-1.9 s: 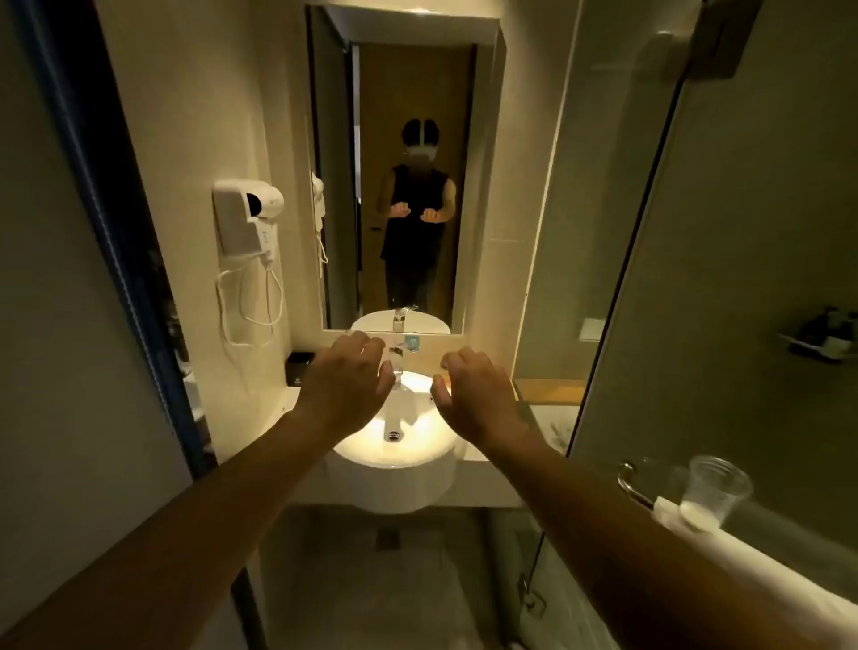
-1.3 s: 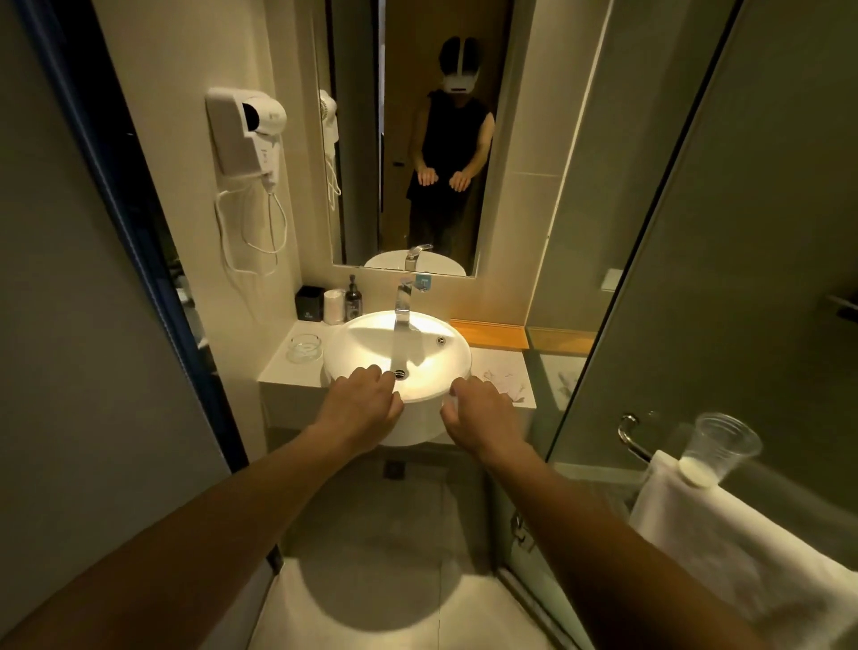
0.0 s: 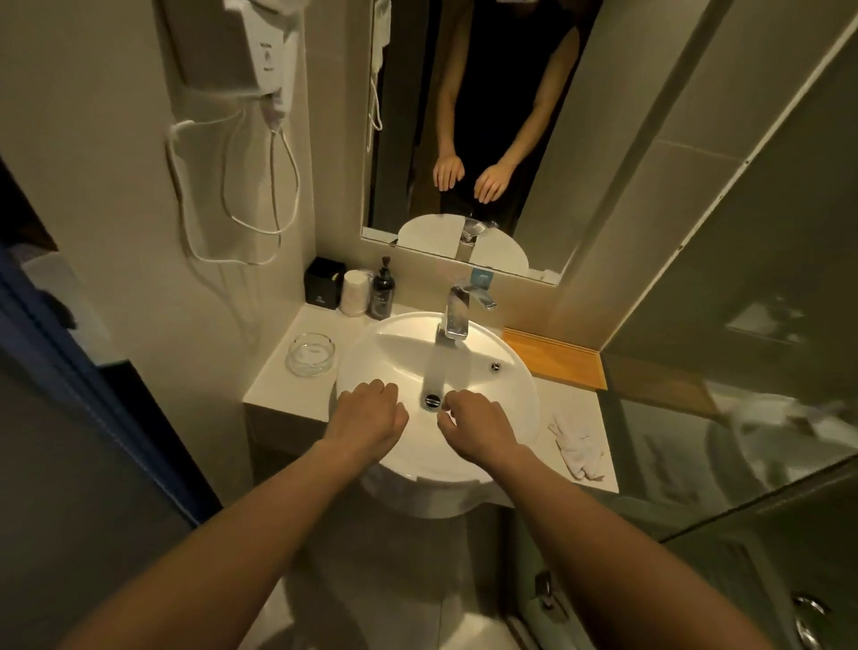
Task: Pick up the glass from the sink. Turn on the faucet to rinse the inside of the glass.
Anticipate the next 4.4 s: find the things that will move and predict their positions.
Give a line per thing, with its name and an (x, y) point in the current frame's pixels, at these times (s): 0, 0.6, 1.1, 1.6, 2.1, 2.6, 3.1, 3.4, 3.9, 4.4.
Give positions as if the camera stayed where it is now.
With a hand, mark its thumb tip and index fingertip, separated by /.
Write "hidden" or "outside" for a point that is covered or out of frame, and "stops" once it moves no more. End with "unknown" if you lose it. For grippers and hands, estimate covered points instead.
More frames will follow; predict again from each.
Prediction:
clear round glass dish: (311, 354) (311, 354) (311, 354) (311, 354) (313, 358) (312, 347) (359, 334) (400, 374) (440, 381) (440, 375)
left hand: (399, 401)/(389, 402) (354, 362)/(346, 367) (340, 329)/(331, 340) (308, 334)/(306, 351) (295, 349)/(293, 371) (294, 344)/(294, 361) (339, 333)/(347, 346) (379, 371)/(375, 386) (420, 376)/(421, 385) (418, 369)/(418, 382)
right hand: (436, 408)/(440, 409) (388, 351)/(390, 351) (367, 318)/(368, 320) (336, 321)/(339, 322) (324, 341)/(331, 344) (329, 332)/(335, 331) (383, 327)/(389, 334) (427, 369)/(433, 379) (477, 351)/(476, 355) (484, 304)/(494, 311)

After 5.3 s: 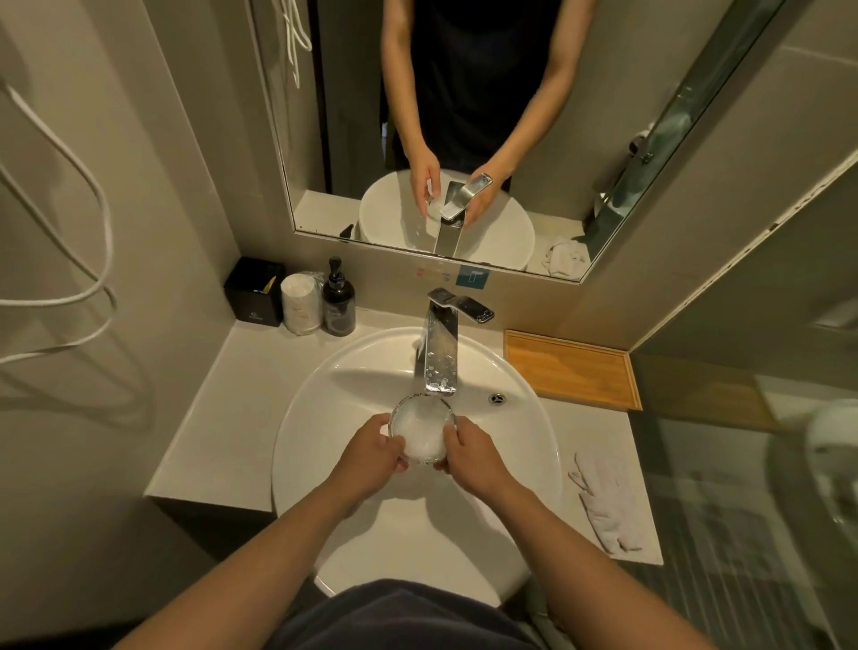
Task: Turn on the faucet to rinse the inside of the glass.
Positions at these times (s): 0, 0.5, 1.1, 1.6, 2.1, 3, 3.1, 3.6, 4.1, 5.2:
left hand: (399, 436)/(401, 423) (398, 420)/(399, 413) (397, 408)/(404, 400) (395, 416)/(397, 412) (399, 424)/(401, 422) (406, 411)/(408, 395) (405, 407)/(414, 392) (400, 407)/(406, 398) (404, 415)/(404, 413) (415, 420)/(416, 402)
right hand: (449, 422)/(441, 439) (445, 414)/(436, 408) (443, 412)/(430, 407) (444, 412)/(434, 403) (443, 419)/(438, 414) (443, 414)/(435, 404) (440, 415)/(431, 402) (442, 417)/(432, 403) (448, 417)/(438, 410) (437, 429)/(438, 410)

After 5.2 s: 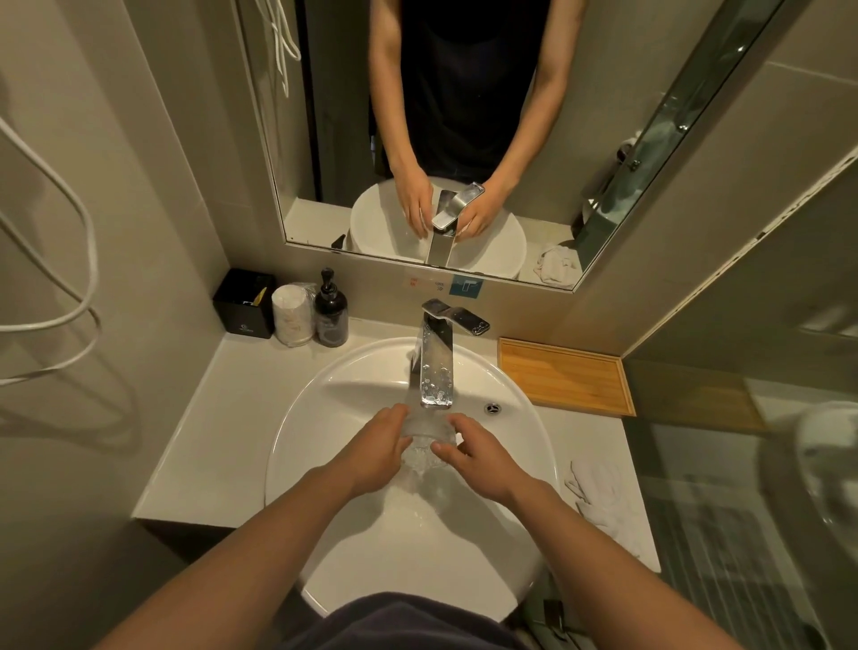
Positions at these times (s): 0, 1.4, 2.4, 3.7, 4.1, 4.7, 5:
clear round glass dish: (426, 429) (426, 433) (428, 430) (423, 445) stops
left hand: (411, 433)/(412, 414) (415, 441)/(419, 416) (410, 436)/(414, 417) (415, 459)/(417, 399) (409, 433)/(414, 413) (407, 430)/(404, 424) (409, 424)/(407, 417)
right hand: (434, 443)/(434, 423) (432, 446)/(433, 421) (433, 447)/(432, 418) (436, 425)/(431, 438) (433, 430)/(428, 425) (435, 428)/(428, 418) (430, 426)/(418, 416)

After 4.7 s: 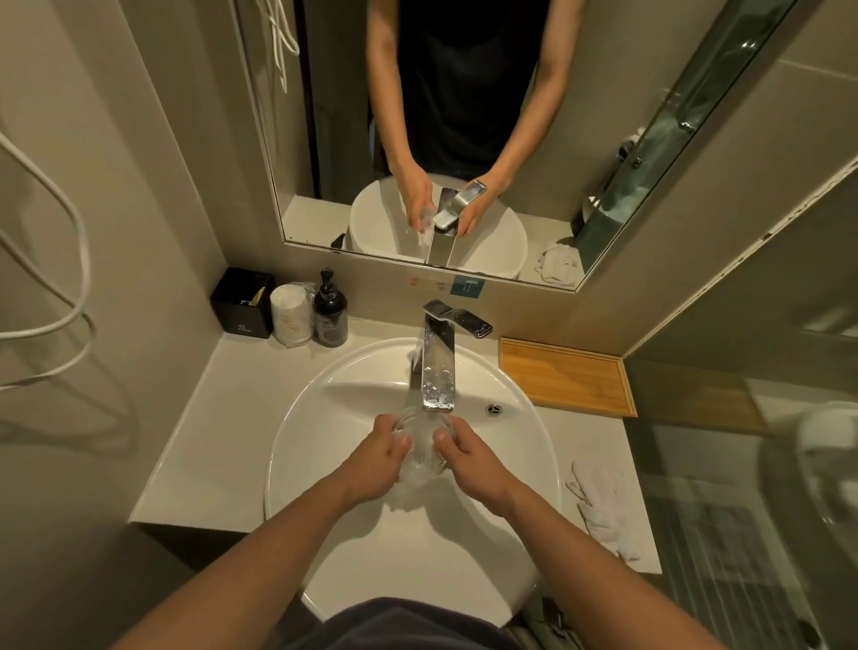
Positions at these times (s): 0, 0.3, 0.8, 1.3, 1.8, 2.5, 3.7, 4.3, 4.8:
left hand: (408, 432)/(405, 426) (410, 426)/(407, 418) (408, 428)/(406, 427) (417, 432)/(406, 423) (421, 434)/(413, 427) (415, 437)/(410, 427) (419, 443)/(416, 436) (408, 432)/(408, 430) (413, 438)/(414, 442)
right hand: (437, 430)/(429, 420) (431, 429)/(419, 418) (436, 435)/(430, 421) (436, 438)/(427, 417) (435, 434)/(428, 412) (441, 436)/(433, 431) (448, 468)/(445, 429) (481, 390)/(473, 337) (465, 439)/(471, 418)

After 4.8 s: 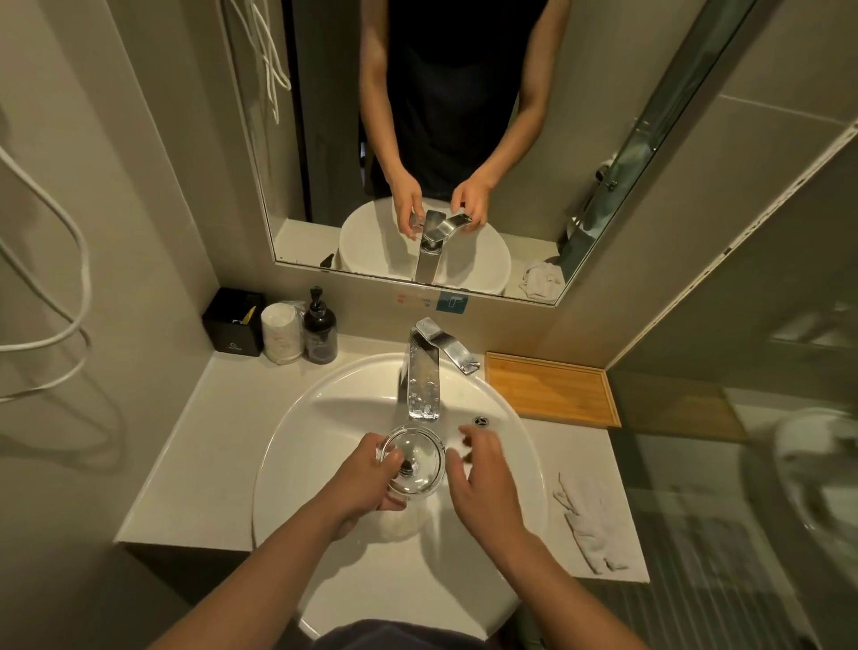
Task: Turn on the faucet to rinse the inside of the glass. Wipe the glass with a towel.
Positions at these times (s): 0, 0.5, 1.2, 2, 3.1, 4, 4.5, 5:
clear round glass dish: (412, 461) (426, 488) (529, 469) (535, 451) (536, 429) (553, 396) (546, 400) (544, 405)
small white towel: (589, 523) (589, 523) (589, 523) (580, 445) (526, 427) (535, 391) (529, 395) (526, 402)
left hand: (400, 450)/(401, 454) (417, 469)/(418, 478) (525, 481)/(513, 453) (525, 452)/(513, 440) (516, 397)/(537, 404) (525, 374)/(548, 376) (525, 357)/(544, 373) (534, 363)/(546, 385)
right hand: (450, 449)/(456, 429) (447, 485)/(440, 508) (554, 462)/(549, 438) (608, 463)/(607, 427) (546, 424)/(536, 393) (567, 388)/(567, 360) (561, 384)/(549, 359) (559, 393)/(544, 370)

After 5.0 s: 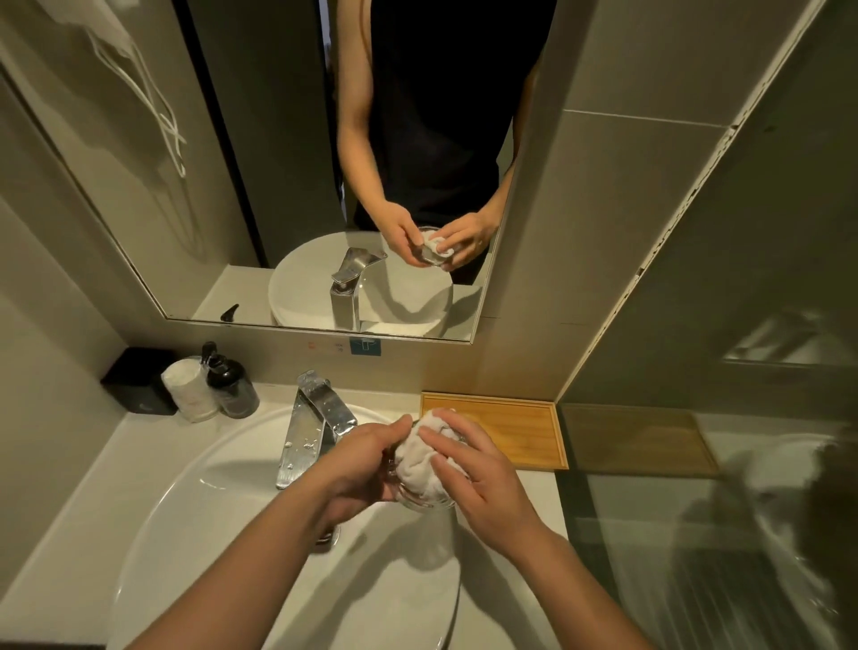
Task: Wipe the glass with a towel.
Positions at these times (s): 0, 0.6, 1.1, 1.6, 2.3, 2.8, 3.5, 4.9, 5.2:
clear round glass dish: (426, 465) (423, 460) (422, 447) (421, 450) (457, 462) (444, 457) (471, 468) (477, 463) (477, 455)
small white towel: (425, 457) (422, 452) (424, 438) (422, 439) (458, 433) (516, 406) (515, 444) (527, 433) (540, 436)
left hand: (413, 418)/(434, 440) (407, 410)/(431, 431) (394, 411)/(423, 417) (386, 427)/(422, 428) (464, 470)/(455, 466) (428, 446)/(423, 464) (469, 427)/(439, 458) (480, 420)/(460, 450) (471, 413)/(465, 445)
right hand: (435, 453)/(418, 426) (435, 443)/(416, 418) (437, 432)/(423, 407) (430, 432)/(423, 409) (459, 413)/(439, 407) (534, 393)/(518, 377) (501, 417)/(497, 386) (524, 420)/(527, 372) (543, 418)/(536, 376)

